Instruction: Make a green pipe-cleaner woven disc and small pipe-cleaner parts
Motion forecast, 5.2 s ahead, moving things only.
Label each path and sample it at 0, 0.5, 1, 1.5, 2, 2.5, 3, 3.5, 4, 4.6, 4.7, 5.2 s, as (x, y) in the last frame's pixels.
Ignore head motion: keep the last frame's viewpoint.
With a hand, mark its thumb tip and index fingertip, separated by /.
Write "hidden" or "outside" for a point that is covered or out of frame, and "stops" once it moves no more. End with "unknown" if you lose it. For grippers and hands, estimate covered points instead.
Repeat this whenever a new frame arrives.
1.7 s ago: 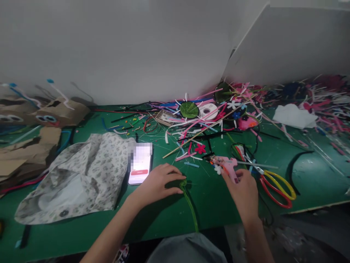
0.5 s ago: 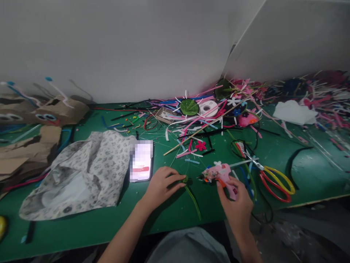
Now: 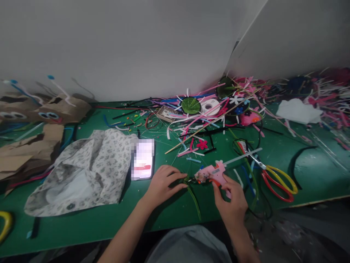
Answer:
pink hot glue gun: (213, 173) (213, 175) (215, 176) (216, 174) (217, 171) (213, 168) (217, 168) stops
green pipe-cleaner coil: (188, 182) (188, 182) (188, 182) (189, 181) (189, 181) (189, 181) (189, 182) (189, 181) (189, 179) (190, 178) (190, 177) (185, 174)
right hand: (216, 184)/(222, 191) (216, 185)/(223, 197) (218, 185)/(224, 199) (219, 184)/(224, 197) (220, 181)/(225, 195) (216, 177)/(221, 190) (216, 176)/(222, 180) (197, 192)/(191, 190) (204, 182)/(192, 181) (200, 174)/(190, 176) (199, 172)/(189, 175) (191, 170)/(180, 170)

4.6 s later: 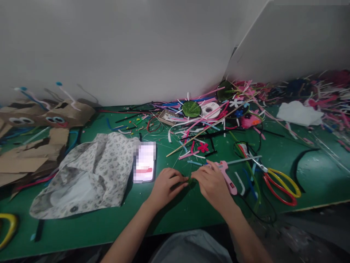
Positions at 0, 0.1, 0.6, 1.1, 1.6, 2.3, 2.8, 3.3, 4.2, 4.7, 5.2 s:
green pipe-cleaner coil: (191, 180) (191, 180) (186, 177) (183, 176) (186, 179) (186, 179) (186, 179) (186, 180) (186, 179) (182, 180) (172, 190)
left hand: (186, 185)/(187, 181) (186, 185)/(187, 181) (186, 185)/(187, 182) (185, 183)/(182, 176) (186, 184)/(179, 173) (187, 184)/(180, 177) (187, 184)/(180, 177) (187, 183)/(179, 176) (187, 183)/(179, 177) (183, 189)/(180, 177) (163, 202)/(166, 191)
right hand: (201, 177)/(191, 179) (200, 175)/(190, 178) (192, 172)/(181, 173) (189, 179)/(178, 166) (196, 183)/(189, 169) (193, 172)/(192, 176) (210, 190)/(206, 194) (252, 204)/(252, 206) (194, 191)/(196, 187) (186, 181)/(187, 179) (178, 190)/(174, 189)

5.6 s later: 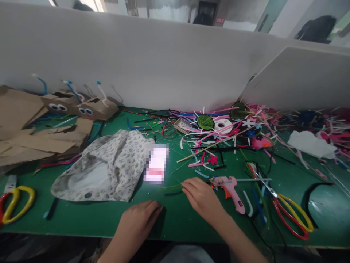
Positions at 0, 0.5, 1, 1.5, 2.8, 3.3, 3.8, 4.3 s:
green pipe-cleaner coil: (179, 188) (185, 180) (185, 186) (187, 183) (190, 182) (190, 187) (191, 184) (192, 184)
left hand: (157, 207)/(158, 211) (158, 203)/(156, 207) (159, 207)/(156, 212) (158, 208)/(156, 212) (184, 184)/(189, 182) (184, 180)/(190, 177) (184, 183)/(189, 180) (184, 192)/(193, 180)
right hand: (185, 190)/(180, 188) (192, 183)/(186, 179) (192, 187)/(185, 186) (197, 181)/(187, 181) (195, 185)/(188, 169) (194, 196)/(194, 198) (196, 192)/(194, 194) (199, 189)/(199, 194)

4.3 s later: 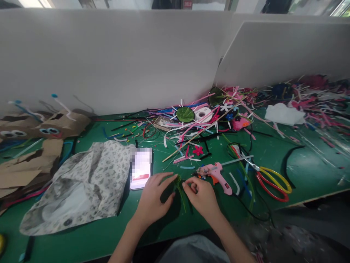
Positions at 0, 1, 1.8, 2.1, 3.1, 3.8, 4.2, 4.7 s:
pink hot glue gun: (213, 171) (213, 171) (204, 176) (204, 176) (204, 176) (215, 168) stops
left hand: (172, 191)/(178, 177) (174, 189)/(179, 178) (175, 190)/(179, 178) (175, 190)/(180, 178) (176, 189)/(180, 178) (178, 185)/(179, 179) (178, 185)/(179, 178) (176, 180)/(179, 177)
right hand: (186, 184)/(187, 189) (212, 177)/(222, 172) (205, 183)/(212, 179) (206, 183)/(212, 181) (207, 184)/(211, 182) (214, 176)/(223, 173) (192, 189)/(186, 186) (193, 186)/(184, 185)

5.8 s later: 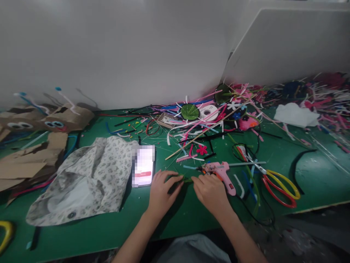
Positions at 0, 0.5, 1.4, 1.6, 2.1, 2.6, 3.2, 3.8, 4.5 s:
green pipe-cleaner coil: (185, 180) (185, 178) (180, 175) (178, 173) (179, 174) (180, 177) stops
right hand: (197, 181)/(192, 179) (192, 176)/(188, 175) (185, 172)/(177, 168) (184, 171)/(177, 167) (184, 172)/(180, 169) (188, 177)/(183, 173) (187, 184)/(189, 180) (187, 186)/(190, 182) (187, 190)/(188, 195)

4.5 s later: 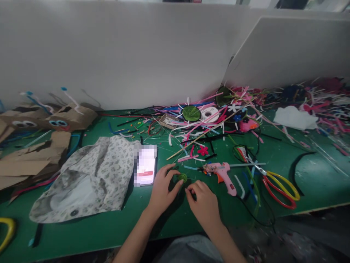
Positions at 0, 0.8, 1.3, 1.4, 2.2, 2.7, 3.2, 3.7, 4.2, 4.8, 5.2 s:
pink hot glue gun: (220, 170) (220, 170) (220, 170) (220, 170) (220, 170) (220, 170) (220, 170) (230, 167) (211, 170) (210, 171) (213, 172)
right hand: (189, 190)/(189, 195) (189, 181)/(187, 177) (186, 178)/(184, 177) (186, 178)/(183, 177) (193, 192)/(187, 186) (191, 191)/(185, 179) (217, 177)/(226, 177) (225, 174)/(234, 177) (211, 177)/(218, 180) (212, 178)/(217, 184) (213, 179)/(219, 184)

